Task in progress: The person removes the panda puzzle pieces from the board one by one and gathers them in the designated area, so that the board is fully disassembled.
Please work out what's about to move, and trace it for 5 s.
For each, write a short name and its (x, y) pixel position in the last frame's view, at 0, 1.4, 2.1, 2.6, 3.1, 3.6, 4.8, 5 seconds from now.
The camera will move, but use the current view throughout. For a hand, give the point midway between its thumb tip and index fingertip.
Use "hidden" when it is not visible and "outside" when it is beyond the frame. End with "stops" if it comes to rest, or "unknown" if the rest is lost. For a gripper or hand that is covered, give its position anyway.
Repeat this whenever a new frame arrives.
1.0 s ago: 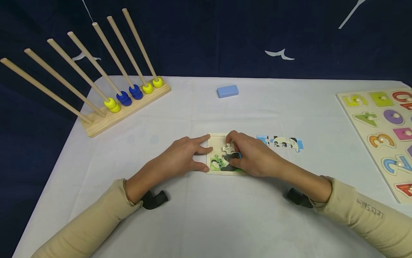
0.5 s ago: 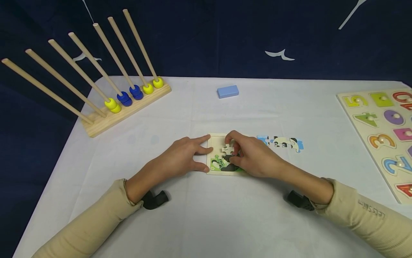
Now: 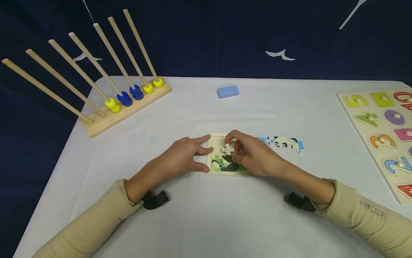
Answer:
panda puzzle piece with white chin and black chest: (228, 152) (275, 156) (282, 158) (282, 158) (282, 159) hidden hidden hidden
right hand: (235, 151) (282, 154) (288, 157) (289, 155) (288, 156) (269, 158) (242, 157) (242, 158)

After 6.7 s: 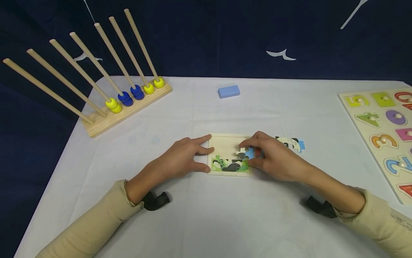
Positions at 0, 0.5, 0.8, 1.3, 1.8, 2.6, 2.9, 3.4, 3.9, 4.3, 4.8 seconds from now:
panda puzzle piece with black arm and blue sky: (247, 153) (260, 156) (276, 158) (298, 162) (304, 160) (301, 160) stops
right hand: (248, 155) (261, 158) (277, 161) (300, 164) (305, 163) (303, 163) (301, 161) (278, 158) (238, 162) (225, 164) (225, 163)

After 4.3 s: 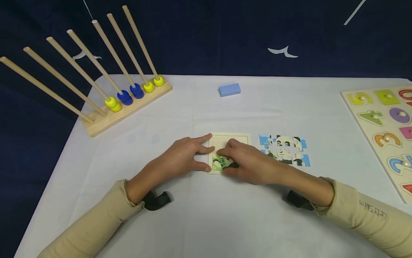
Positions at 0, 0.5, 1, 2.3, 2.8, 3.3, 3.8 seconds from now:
panda puzzle corner piece with green bamboo: (218, 163) (219, 163) (219, 162) (244, 165) (266, 172) (270, 174) (270, 174)
right hand: (225, 163) (226, 162) (228, 161) (253, 160) (274, 168) (278, 171) (277, 173)

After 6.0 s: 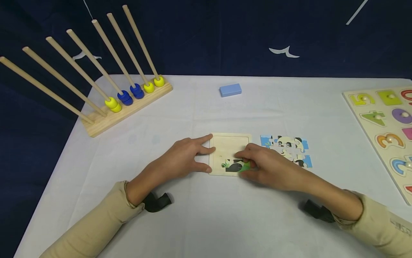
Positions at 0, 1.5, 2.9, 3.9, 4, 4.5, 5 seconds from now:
panda puzzle piece with black leg and leaves: (232, 166) (232, 167) (280, 175) (290, 179) stops
right hand: (241, 166) (244, 167) (291, 176) (300, 179) stops

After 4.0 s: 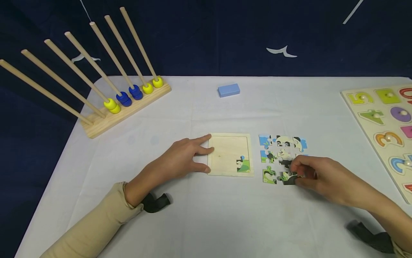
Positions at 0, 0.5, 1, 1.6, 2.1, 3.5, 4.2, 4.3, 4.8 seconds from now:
panda puzzle corner piece with green grass: (243, 166) (243, 166) (243, 166) (243, 166) (243, 166) (243, 166) (250, 166) (254, 166) (279, 172)
right hand: (298, 178) (297, 179) (297, 178) (278, 170) (251, 166) (250, 165) (255, 163) (259, 164) (284, 167)

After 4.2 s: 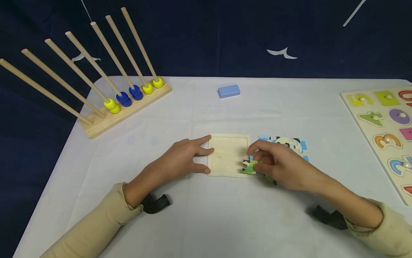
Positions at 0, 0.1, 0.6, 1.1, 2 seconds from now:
panda puzzle corner piece with green grass: (250, 167) (254, 167) (279, 173) (300, 179) (309, 181)
right hand: (255, 164) (259, 165) (284, 168) (305, 175) (313, 179)

